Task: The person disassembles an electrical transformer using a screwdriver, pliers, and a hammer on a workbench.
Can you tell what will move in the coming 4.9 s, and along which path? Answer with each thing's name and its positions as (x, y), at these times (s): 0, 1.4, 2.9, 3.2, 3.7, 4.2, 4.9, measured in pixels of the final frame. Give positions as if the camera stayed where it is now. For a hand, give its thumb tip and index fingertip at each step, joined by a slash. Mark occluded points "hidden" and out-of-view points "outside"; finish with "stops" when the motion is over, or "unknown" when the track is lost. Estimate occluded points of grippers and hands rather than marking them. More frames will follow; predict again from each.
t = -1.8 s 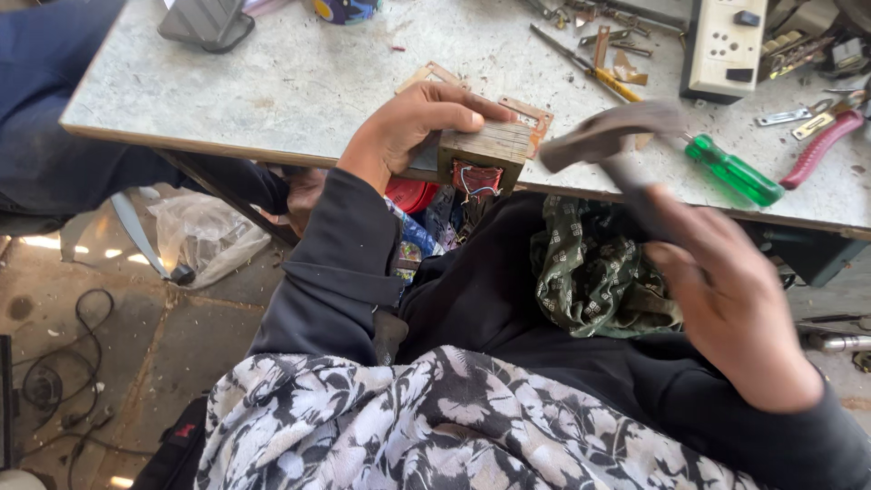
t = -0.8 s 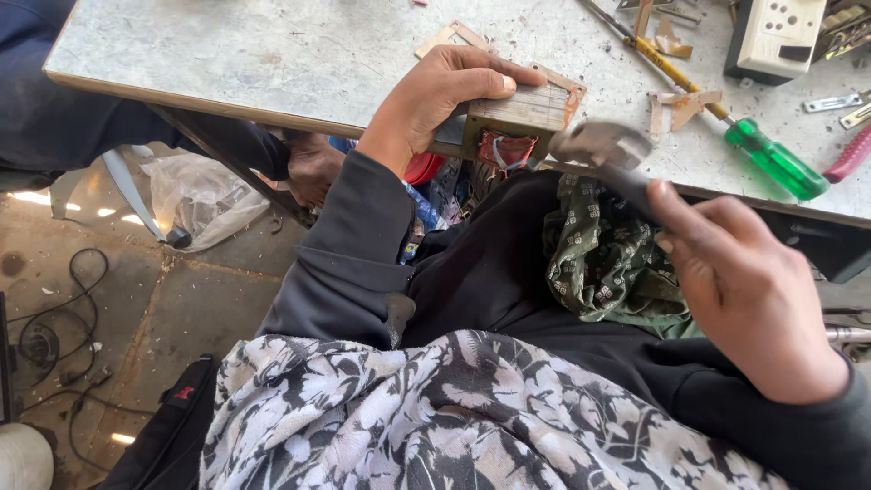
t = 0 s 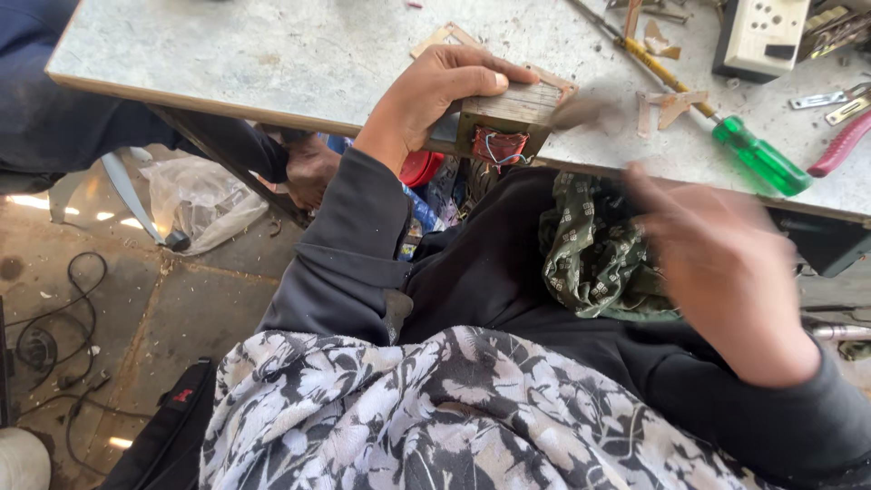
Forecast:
transformer with red coil: (508, 120) (513, 119) (727, 469) outside outside outside outside
claw hammer: (629, 157) (623, 72) (645, 130) stops
left hand: (498, 88)/(521, 80) (513, 144)/(529, 84) (658, 403)/(769, 427) (640, 437)/(699, 401) outside/(670, 393) outside outside/(676, 447)
right hand: (683, 231)/(676, 180) (626, 102)/(608, 57) outside outside outside outside outside

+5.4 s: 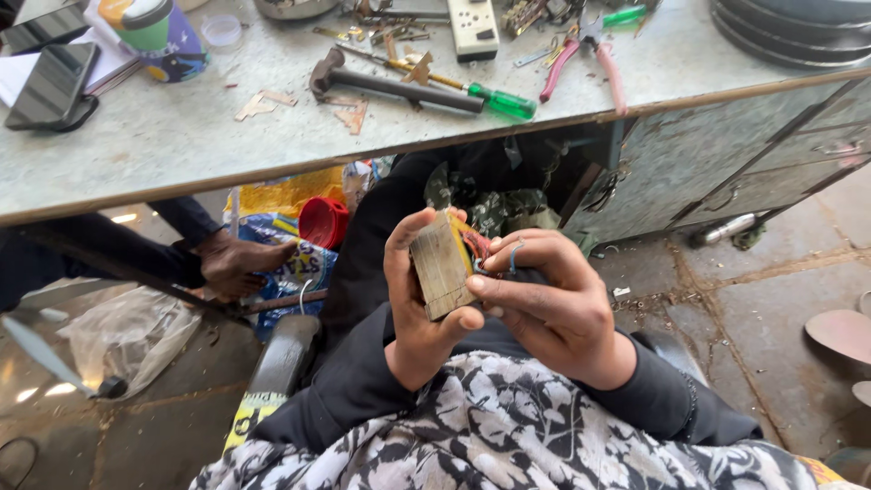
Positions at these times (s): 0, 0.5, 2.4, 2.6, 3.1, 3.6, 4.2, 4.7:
transformer with red coil: (448, 261) (447, 228) (383, 185) (371, 195) (366, 250) (335, 290) (332, 307) (364, 255)
small green screwdriver: (621, 18) (621, 18) hidden (546, 226) (468, 300) (477, 321) (450, 306) (475, 281)
left hand: (473, 328)/(425, 214) (486, 276)/(431, 185) (325, 189)/(357, 155) (313, 200)/(347, 163) (298, 268)/(343, 200) (324, 359)/(272, 228) (300, 353)/(218, 261) (272, 249)/(360, 203)
right hand: (486, 307)/(475, 282) (486, 255)/(477, 234) (577, 86)/(567, 51) (532, 233)/(507, 194) (492, 325)/(447, 289) (512, 360)/(461, 319) (476, 353)/(429, 296) (477, 315)/(446, 266)

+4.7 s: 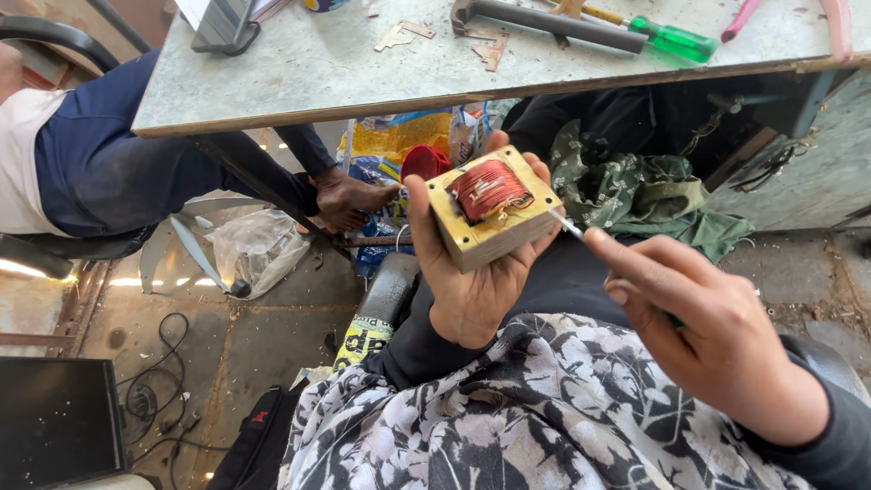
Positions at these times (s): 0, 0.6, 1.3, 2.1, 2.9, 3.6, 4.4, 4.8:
transformer with red coil: (493, 206) (508, 213) (517, 212) (493, 206) (509, 217) (508, 216) (477, 242) (492, 258)
small green screwdriver: (606, 256) (623, 257) (622, 253) (594, 239) (565, 288) (567, 286) (595, 301) (592, 271)
left hand: (400, 186)/(497, 147) (428, 178)/(541, 153) (431, 180)/(538, 157) (399, 197)/(495, 144) (417, 207)/(503, 157) (414, 207)/(500, 148) (522, 329)/(405, 155) (587, 305)/(415, 221)
right hand: (618, 296)/(594, 231) (656, 306)/(617, 241) (664, 308)/(621, 244) (610, 271)/(596, 226) (602, 324)/(563, 277) (617, 331)/(568, 279) (664, 355)/(602, 296) (630, 318)/(590, 264)

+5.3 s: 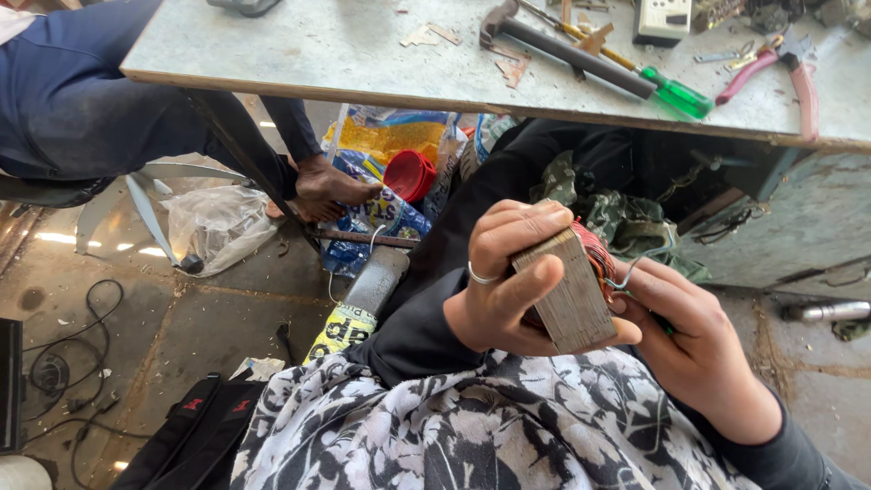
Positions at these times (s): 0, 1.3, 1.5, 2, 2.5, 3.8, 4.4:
transformer with red coil: (572, 283) (520, 200) (524, 204) (520, 203) (524, 206) (519, 206) (616, 238)
small green screwdriver: (646, 310) (606, 284) (603, 283) (600, 282) (588, 284) (608, 273) (681, 291)
left hand: (637, 341)/(555, 263) (460, 165)/(498, 149) (459, 164)/(514, 163) (446, 167)/(532, 166) (449, 167)/(531, 163) (518, 219)/(487, 144) (659, 306)/(613, 193)
right hand: (618, 306)/(607, 263) (604, 313)/(587, 254) (604, 311)/(583, 253) (599, 308)/(582, 252) (594, 310)/(577, 261) (609, 306)/(609, 254) (647, 298)/(664, 272)

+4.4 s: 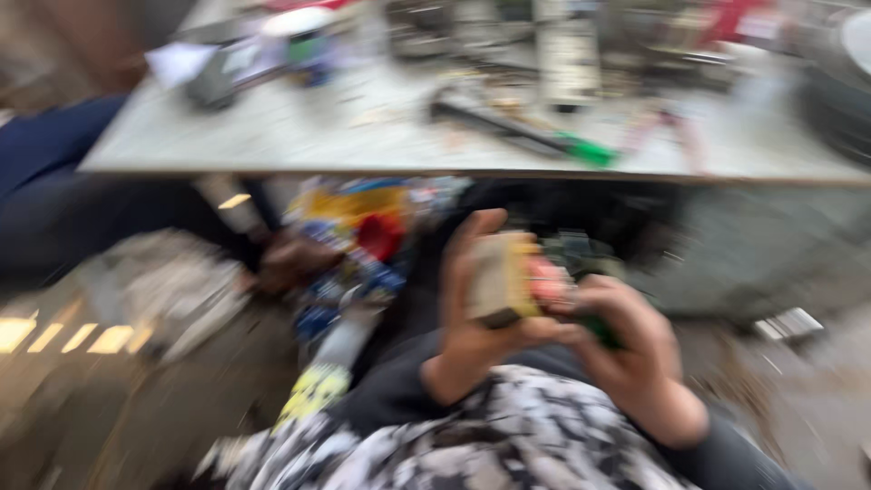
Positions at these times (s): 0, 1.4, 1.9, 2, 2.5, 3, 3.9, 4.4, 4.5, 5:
transformer with red coil: (514, 278) (422, 298) (446, 277) (451, 279) (459, 276) (448, 279) (484, 307) (583, 396) (589, 397) (577, 399)
small green screwdriver: (588, 320) (494, 303) (536, 317) (533, 320) (515, 337) (523, 343) (615, 321) (649, 401) (650, 405) (662, 402)
left hand: (562, 335)/(505, 238) (360, 315)/(411, 237) (376, 281)/(436, 222) (383, 277)/(442, 224) (408, 278)/(448, 216) (477, 331)/(414, 232) (489, 375)/(458, 221) (571, 421)/(627, 355) (585, 406)/(637, 366) (591, 376)/(619, 383)
right hand: (561, 330)/(571, 304) (539, 361)/(508, 305) (552, 346)/(521, 299) (554, 348)/(521, 301) (550, 367)/(511, 325) (563, 390)/(520, 330) (601, 327)/(592, 289) (651, 413)/(631, 382) (649, 413)/(640, 391) (629, 417)/(643, 408)

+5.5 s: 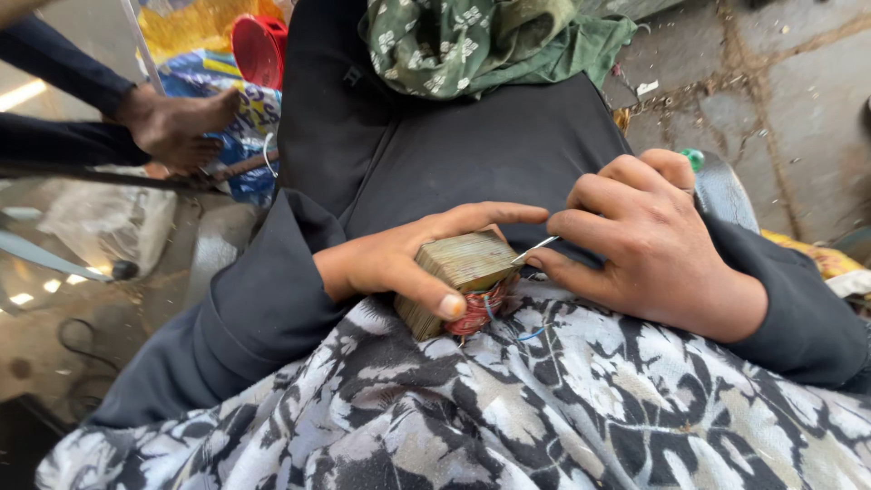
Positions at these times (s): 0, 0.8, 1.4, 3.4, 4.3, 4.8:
transformer with red coil: (460, 280) (464, 286) (463, 287) (409, 233) outside outside
small green screwdriver: (592, 218) (621, 228) (620, 224) outside outside outside
left hand: (462, 312)/(534, 218) (461, 323)/(539, 221) (462, 324)/(537, 221) (391, 214)/(426, 206) outside outside
right hand: (539, 261)/(557, 235) (545, 278)/(574, 249) (542, 266)/(573, 242) outside outside outside

